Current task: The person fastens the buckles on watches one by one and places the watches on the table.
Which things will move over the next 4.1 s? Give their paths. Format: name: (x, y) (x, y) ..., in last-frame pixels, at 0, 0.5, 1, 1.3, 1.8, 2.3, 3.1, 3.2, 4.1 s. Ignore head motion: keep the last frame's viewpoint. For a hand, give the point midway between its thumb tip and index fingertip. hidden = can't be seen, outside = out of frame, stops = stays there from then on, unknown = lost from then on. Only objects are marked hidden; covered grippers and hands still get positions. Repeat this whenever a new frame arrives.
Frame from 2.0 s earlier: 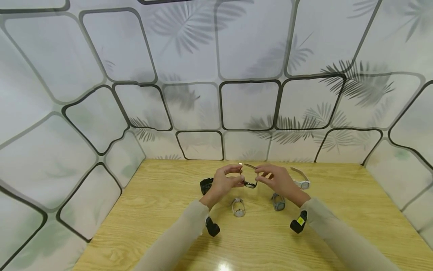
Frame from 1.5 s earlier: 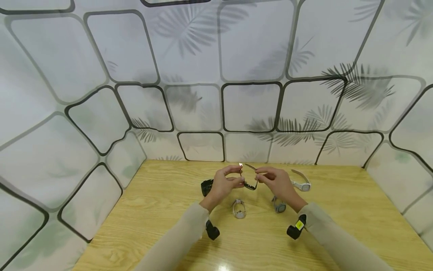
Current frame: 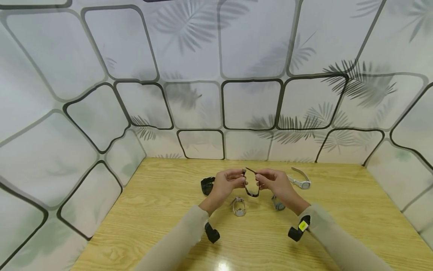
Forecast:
left hand: (245, 174) (243, 176) (244, 179) (245, 181) (244, 180) (242, 180) (245, 185) stops
right hand: (255, 174) (254, 177) (254, 179) (254, 180) (254, 180) (254, 182) (249, 185) stops

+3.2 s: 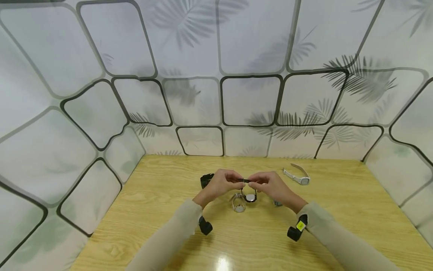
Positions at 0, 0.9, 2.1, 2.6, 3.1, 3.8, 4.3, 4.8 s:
slim black-strap watch: (250, 194) (248, 194) (250, 195) (250, 195) (248, 195) (244, 185) (244, 188) (242, 189)
right hand: (248, 182) (249, 183) (249, 184) (249, 185) (249, 185) (249, 166) (241, 173) (243, 172)

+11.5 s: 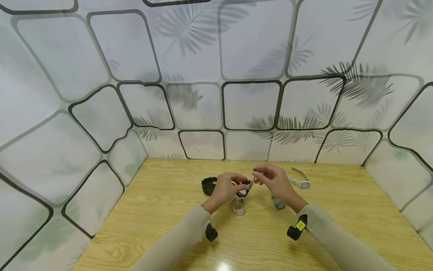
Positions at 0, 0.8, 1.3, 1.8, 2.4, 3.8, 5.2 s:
right hand: (254, 172) (255, 172) (254, 173) (252, 176) (252, 182) stops

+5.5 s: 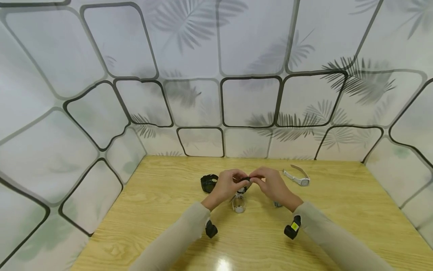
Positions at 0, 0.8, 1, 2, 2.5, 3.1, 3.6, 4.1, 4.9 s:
slim black-strap watch: (244, 186) (244, 186) (244, 185) (244, 182) (243, 177) (246, 181) (249, 178) stops
left hand: (249, 180) (248, 179) (248, 178) (245, 174) (241, 168) (243, 173) (245, 176) (246, 178) (246, 174)

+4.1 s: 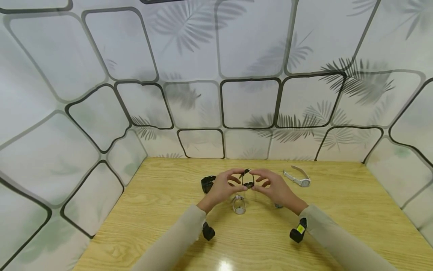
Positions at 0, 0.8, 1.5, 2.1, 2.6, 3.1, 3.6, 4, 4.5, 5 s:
left hand: (246, 179) (246, 175) (243, 176) (242, 179) (242, 179) (242, 179) (247, 171) (264, 167) (285, 169) (297, 173)
right hand: (251, 180) (250, 173) (246, 175) (245, 178) (245, 178) (246, 176) (257, 169) (279, 168) (294, 169) (303, 171)

